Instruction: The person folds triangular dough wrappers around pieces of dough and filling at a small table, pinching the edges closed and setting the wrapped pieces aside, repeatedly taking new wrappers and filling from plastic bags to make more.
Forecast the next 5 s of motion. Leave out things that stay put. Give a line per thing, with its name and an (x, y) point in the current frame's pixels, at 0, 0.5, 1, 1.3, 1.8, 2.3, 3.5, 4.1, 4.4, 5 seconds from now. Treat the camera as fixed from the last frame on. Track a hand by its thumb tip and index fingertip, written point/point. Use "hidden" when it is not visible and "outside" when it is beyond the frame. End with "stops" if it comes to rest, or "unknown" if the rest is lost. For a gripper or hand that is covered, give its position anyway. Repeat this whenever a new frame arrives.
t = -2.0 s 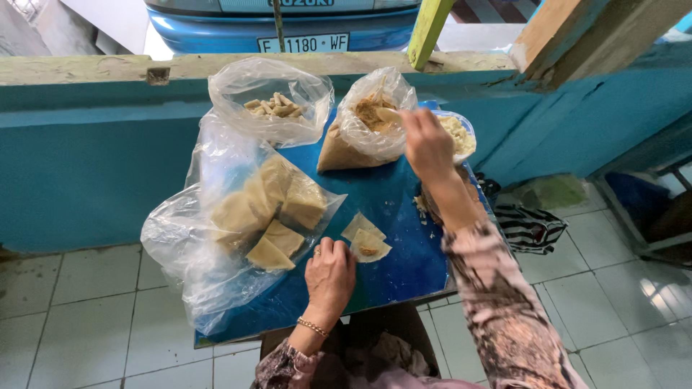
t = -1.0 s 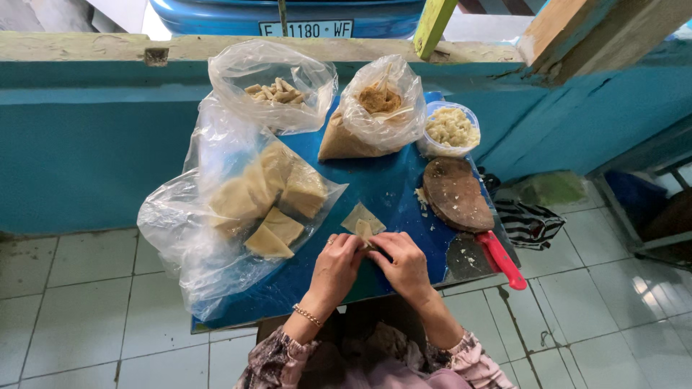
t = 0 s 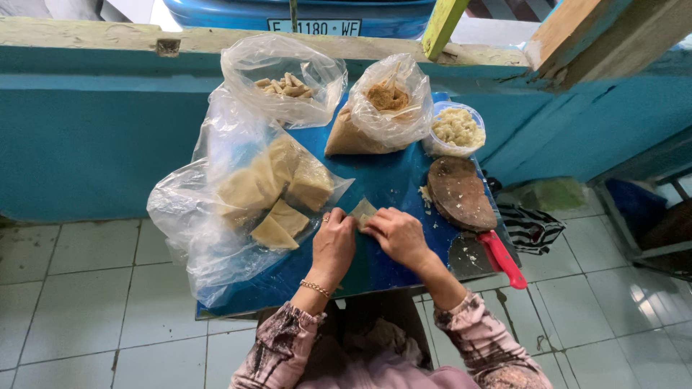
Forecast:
small white plastic spoon: hidden hidden hidden hidden hidden hidden hidden (386, 106) (394, 103) (401, 202)
triangular dough wrapper: (360, 224) (374, 260) (374, 257) (373, 254) (370, 236) hidden hidden hidden hidden hidden
left hand: (350, 227)/(353, 227) (353, 230)/(355, 225) (367, 266)/(366, 267) (372, 263)/(370, 260) (350, 244)/(358, 226) (350, 244)/(358, 227) (354, 241)/(357, 228) (367, 243)/(370, 223) (360, 238)/(358, 219) (357, 217)/(353, 210)
right hand: (366, 232)/(370, 228) (377, 267)/(380, 264) (380, 268)/(381, 262) (382, 258)/(379, 251) (372, 238)/(370, 224) (349, 65)/(341, 54) (392, 106)/(396, 105) (393, 102)/(390, 103) (410, 105)/(406, 105) (416, 205)/(413, 203)

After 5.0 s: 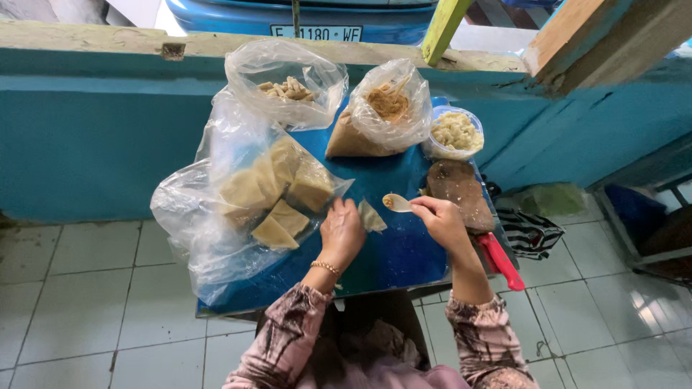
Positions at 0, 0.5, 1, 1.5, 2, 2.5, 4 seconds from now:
small white plastic spoon: (400, 203) (414, 236) (365, 252) (362, 253) (407, 101) (404, 118) (404, 118)
triangular dough wrapper: (371, 217) (371, 251) (355, 259) (356, 259) (360, 257) (357, 253) (355, 245)
left hand: (357, 218)/(353, 211) (361, 256)/(353, 248) (341, 254)/(334, 247) (344, 235)/(349, 229) (350, 235)/(352, 231) (338, 241)/(337, 237) (352, 266)/(351, 261)
right hand: (415, 206)/(412, 204) (430, 239)/(428, 235) (387, 255)/(376, 243) (390, 258)/(372, 244) (423, 110)/(424, 95) (376, 240)/(378, 237) (362, 269)/(358, 253)

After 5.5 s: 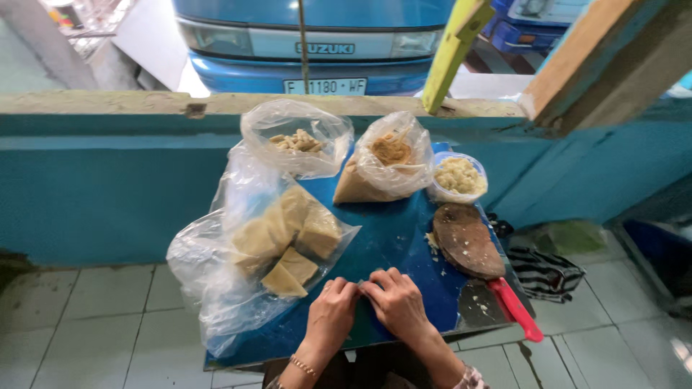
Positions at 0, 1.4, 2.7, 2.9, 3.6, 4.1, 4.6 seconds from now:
triangular dough wrapper: hidden (308, 292) (370, 284) stops
left hand: (356, 295)/(355, 294) (294, 292)/(290, 287) (360, 312)/(364, 298) (362, 318)/(364, 305) stops
right hand: (368, 295)/(364, 285) (314, 309)/(312, 276) (380, 313)/(372, 296) (425, 261)/(419, 248) (462, 194)/(463, 186) (394, 287)/(367, 275) (392, 286)/(367, 275)

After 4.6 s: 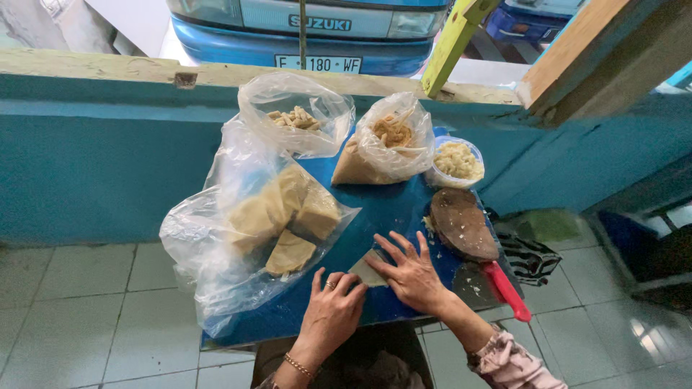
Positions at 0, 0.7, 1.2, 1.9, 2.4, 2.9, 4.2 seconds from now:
small white plastic spoon: (409, 150) (409, 150) (408, 173) (407, 203) (385, 267) (381, 270) (392, 140)
left hand: (361, 298)/(363, 289) (359, 298)/(362, 287) (361, 299)/(364, 288) (361, 291)/(360, 287) (369, 286)/(378, 270) (352, 276)/(352, 270) (374, 276)/(371, 270)
right hand: (391, 267)/(367, 256) (447, 191)/(453, 182) (400, 141)/(399, 143) (433, 205)/(429, 204) (414, 279)/(403, 264) (411, 277)/(398, 264) (394, 278)/(400, 273)

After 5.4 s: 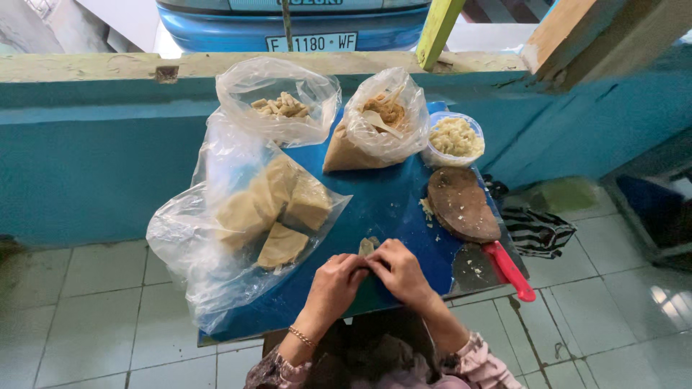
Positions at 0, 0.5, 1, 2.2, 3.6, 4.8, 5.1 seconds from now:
stack of dough wrappers: (281, 246) (281, 246) (281, 246) (286, 246) (317, 262) (305, 263) (300, 260)
left hand: (362, 268)/(360, 265) (357, 255)/(355, 253) (360, 249)/(355, 250) (282, 258)/(262, 246) (324, 281)/(310, 260) (317, 262)/(295, 235) (305, 278)/(295, 253)
right hand: (371, 263)/(372, 260) (370, 265)/(370, 258) (370, 257)/(370, 250) (365, 128)/(355, 107) (332, 269)/(331, 264) (383, 260)/(385, 248) (389, 263)/(391, 252)

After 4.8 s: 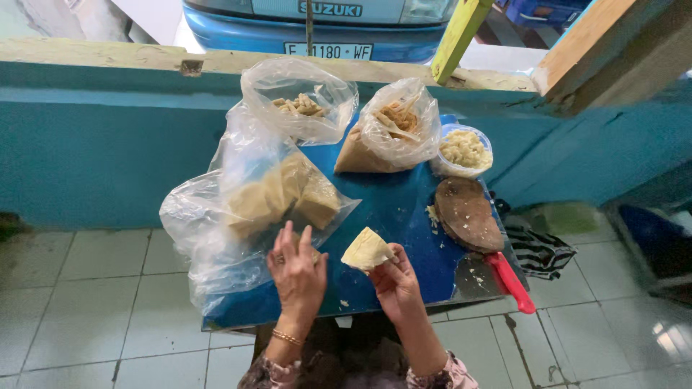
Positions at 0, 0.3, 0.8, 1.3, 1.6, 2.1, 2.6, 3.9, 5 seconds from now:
stack of dough wrappers: (314, 256) (308, 253) (286, 232) stops
thin stack of pale dough wrappers: (367, 251) (375, 257) (385, 259) (356, 255) (358, 258) (357, 262) (363, 269) (357, 271) (340, 272)
left hand: (325, 256)/(307, 227) (312, 271)/(305, 246) (269, 225)/(266, 219) (353, 268)/(356, 260) (356, 271)/(355, 268) (359, 275)/(351, 269) (354, 275)/(351, 272) (352, 276)/(352, 273) (330, 271)/(329, 271)
right hand: (389, 259)/(391, 248) (394, 263)/(397, 252) (406, 263)/(407, 253) (378, 266)/(386, 248) (365, 273)/(368, 262) (366, 275)/(366, 269) (373, 266)/(373, 261) (370, 278)/(367, 273) (403, 249)/(402, 245)

